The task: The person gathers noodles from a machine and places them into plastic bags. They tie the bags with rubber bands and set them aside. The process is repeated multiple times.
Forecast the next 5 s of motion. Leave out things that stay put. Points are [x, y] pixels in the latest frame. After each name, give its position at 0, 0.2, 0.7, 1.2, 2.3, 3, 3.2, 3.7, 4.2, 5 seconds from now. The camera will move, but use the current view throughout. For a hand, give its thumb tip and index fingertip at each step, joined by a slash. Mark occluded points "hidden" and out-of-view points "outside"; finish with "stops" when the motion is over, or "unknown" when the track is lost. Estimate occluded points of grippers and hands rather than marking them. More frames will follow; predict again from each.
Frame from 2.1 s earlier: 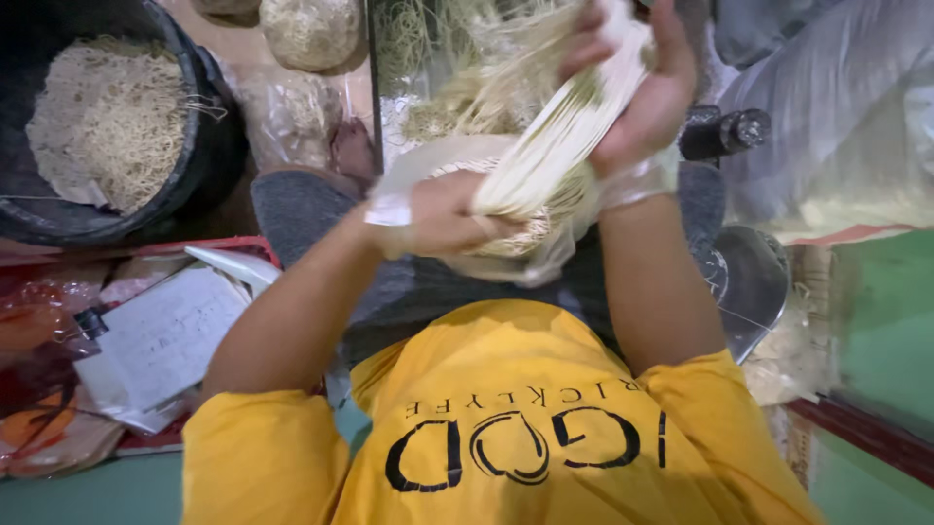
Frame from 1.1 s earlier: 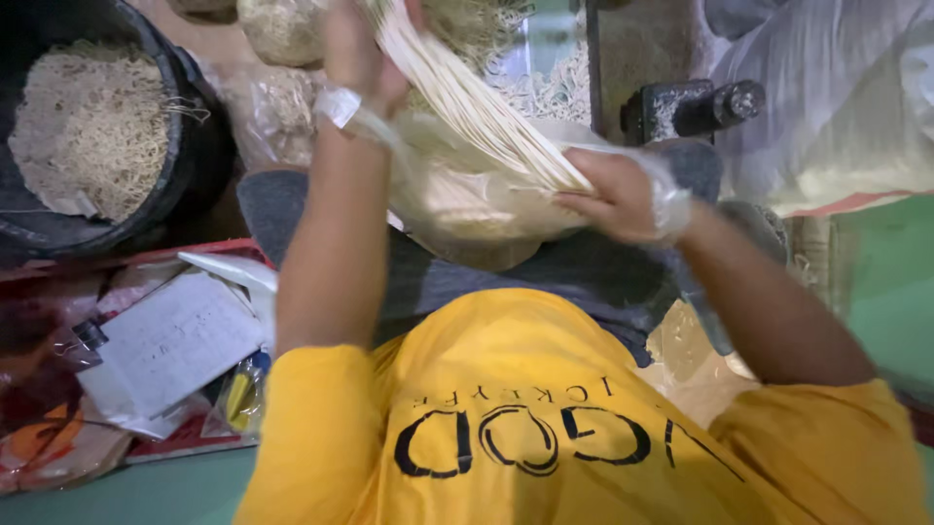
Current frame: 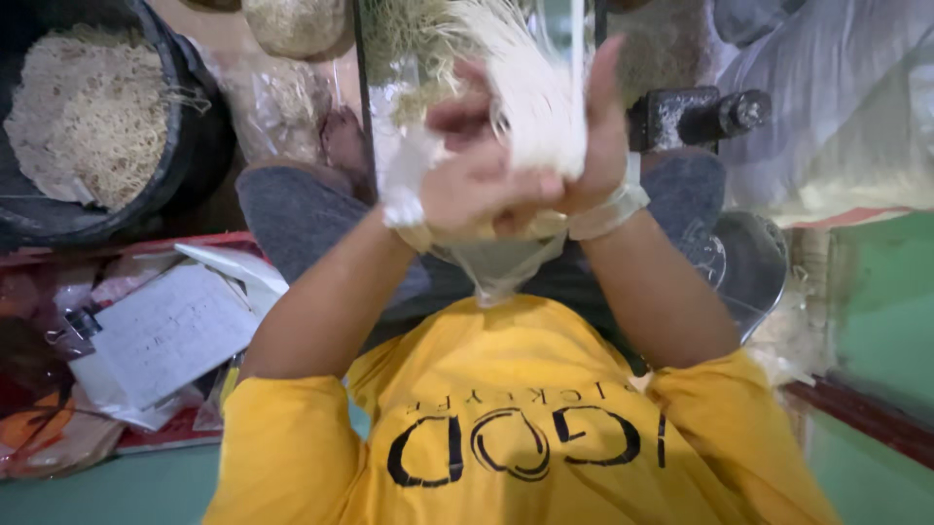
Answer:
translucent plastic bag of noodles: [496, 241] [482, 202] [488, 233] [497, 191] [497, 199] [522, 169] [535, 156] [506, 198] [491, 187] [495, 167]
bundle of long noodle strands: [540, 109] [564, 134] [485, 128] [506, 130] [464, 122] [480, 107] [483, 88] [490, 88] [507, 99] [511, 97]
left hand: [549, 183]/[545, 203] [482, 224]/[487, 213] [439, 48]/[524, 88] outside/[438, 29] [465, 145]/[455, 130] [465, 137]/[443, 119] [465, 124]/[440, 107] [519, 124]/[521, 128] [411, 219]/[420, 136] unknown
right hand: [621, 69]/[532, 98] outside [471, 146]/[451, 139] [589, 206]/[578, 178] [542, 214]/[501, 180] [580, 135]/[551, 117] [619, 95]/[585, 94] [551, 102]/[485, 130] outside/[670, 33] [578, 188]/[573, 165]

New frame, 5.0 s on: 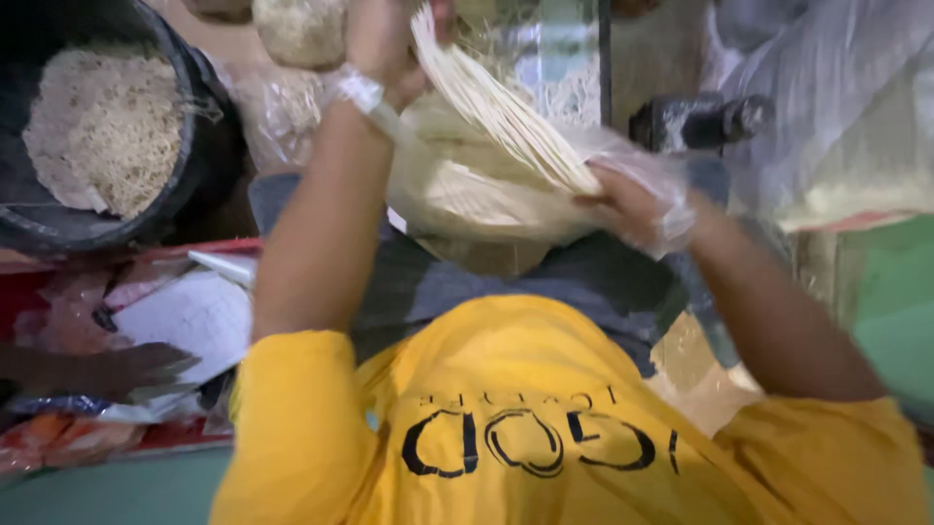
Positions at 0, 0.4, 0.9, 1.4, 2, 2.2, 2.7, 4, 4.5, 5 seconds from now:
translucent plastic bag of noodles: [489, 182] [509, 202] [513, 209] [499, 263] [465, 198] [483, 234] [494, 167] [518, 213] [519, 192] [527, 181]
bundle of long noodle strands: [504, 114] [468, 126] [470, 126] [552, 143] [506, 108] [502, 82] [517, 91] [487, 141] [480, 92] [499, 104]
right hand: [571, 203]/[566, 180] [558, 207]/[535, 174] [564, 204]/[544, 187] [632, 95]/[502, 121] [529, 76]/[500, 76] [489, 131]/[476, 131] [563, 203]/[554, 169] [651, 290]/[602, 279] [431, 230]/[450, 193] [478, 185]/[473, 181]

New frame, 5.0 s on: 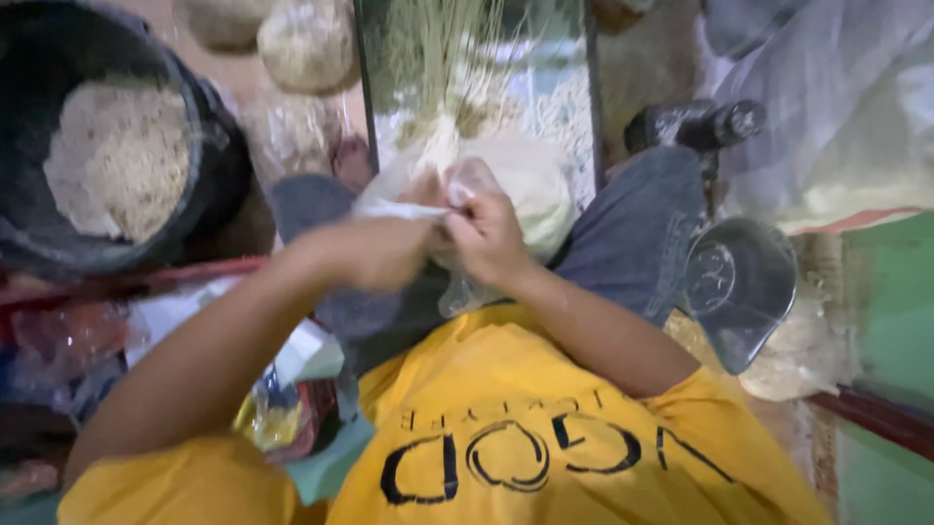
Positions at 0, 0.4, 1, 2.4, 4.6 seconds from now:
translucent plastic bag of noodles: [504, 197] [466, 212] [647, 268] [738, 284] [681, 285]
bundle of long noodle strands: [441, 139] [441, 139] [634, 140] [650, 230] [690, 272]
left hand: [418, 254]/[451, 226] [422, 207]/[437, 144] [599, 163]/[603, 128] [569, 224]/[575, 202] [617, 276]/[630, 255]
right hand: [456, 203]/[450, 200] [490, 173]/[496, 190] [869, 294]/[845, 316] [665, 285]/[669, 305] [695, 262]/[734, 265]

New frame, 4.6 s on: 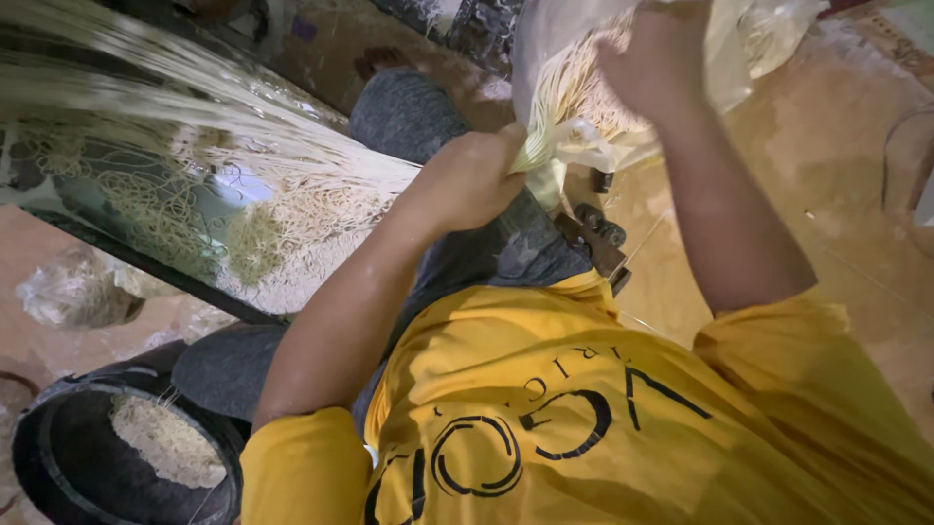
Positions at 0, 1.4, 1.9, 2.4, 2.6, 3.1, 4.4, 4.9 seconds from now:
translucent plastic bag of noodles: [613, 80] [605, 71] [627, 75] [627, 75] [627, 75] [627, 75] [715, 33] [550, 11]
bundle of long noodle strands: [543, 134] [517, 125] [390, 156] [482, 131] [480, 127] [503, 108] hidden hidden
left hand: [525, 175]/[517, 146] [472, 181]/[463, 154] [508, 166]/[508, 154] [472, 150]/[471, 122] [464, 119]/[461, 119] [385, 51]/[384, 29] [652, 98]/[642, 88] [337, 69]/[328, 21]
right hand: [602, 46]/[637, 2] [654, 20]/[666, 8] [497, 181]/[462, 105] [501, 144]/[487, 112] [495, 139]/[491, 117] [495, 101]/[507, 102] unknown

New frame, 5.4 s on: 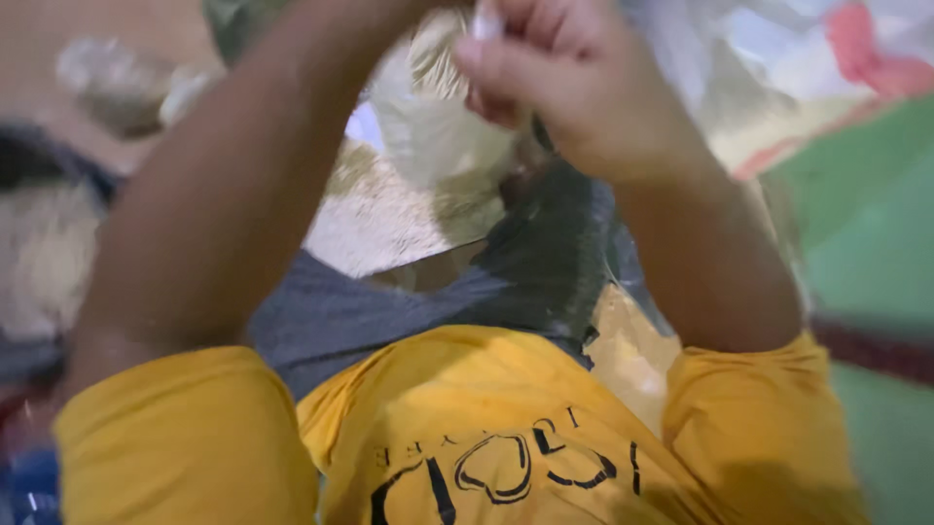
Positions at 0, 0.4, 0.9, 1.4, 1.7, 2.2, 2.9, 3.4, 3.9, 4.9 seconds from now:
translucent plastic bag of noodles: [438, 117] [357, 181] [338, 145] [331, 152] [369, 172] [345, 165] [342, 150] [348, 156] [373, 165] [322, 157]
left hand: [454, 8]/[460, 16] [337, 129]/[356, 142] [346, 174]/[348, 166] [364, 164]/[375, 174] [324, 205]/[323, 193] [344, 185]/[354, 170] [350, 192]/[349, 181] [343, 183]/[342, 193] [401, 243]/[294, 208] [269, 216]/[235, 215]
right hand: [478, 68]/[486, 85] [328, 101]/[338, 106] [313, 137]/[312, 133] [352, 167]/[361, 169] [432, 110]/[462, 126] [396, 214]/[396, 214] [357, 179]/[320, 158] [356, 166]/[349, 157] [393, 91]/[385, 80] [397, 96]/[383, 111]

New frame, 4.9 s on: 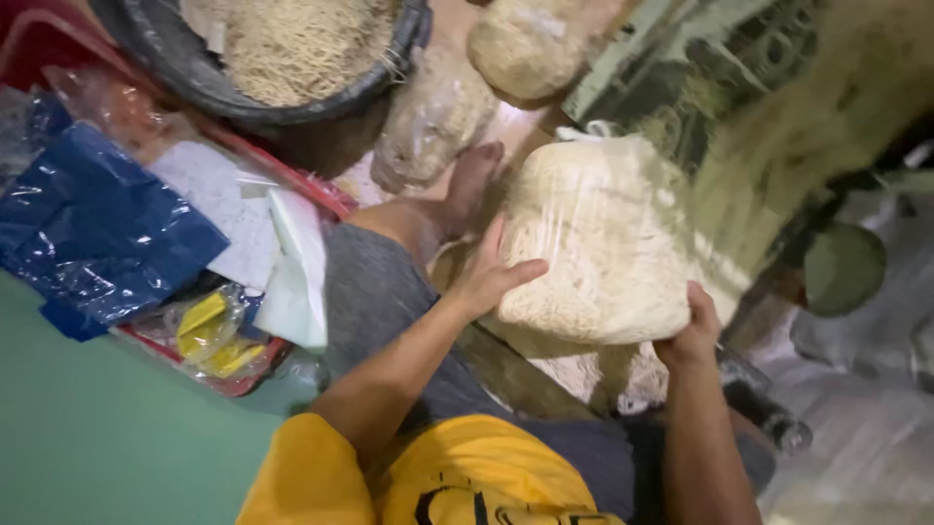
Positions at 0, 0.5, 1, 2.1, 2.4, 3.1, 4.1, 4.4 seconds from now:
translucent plastic bag of noodles: [598, 241] outside hidden hidden hidden hidden hidden hidden
empty translucent plastic bag: hidden hidden hidden [270, 257] [163, 279] [298, 325] [504, 342] [560, 405]
left hand: [544, 266]/[508, 203] outside outside [221, 237]/[217, 237] [108, 161]/[105, 151] [323, 268]/[332, 245] [459, 269]/[466, 236] [527, 481]/[560, 451]
right hand: [694, 283]/[663, 262] outside [375, 70]/[374, 9] [481, 305]/[492, 279] [476, 310]/[487, 278] [517, 273]/[512, 239] [562, 439]/[541, 443] [581, 467]/[556, 471]

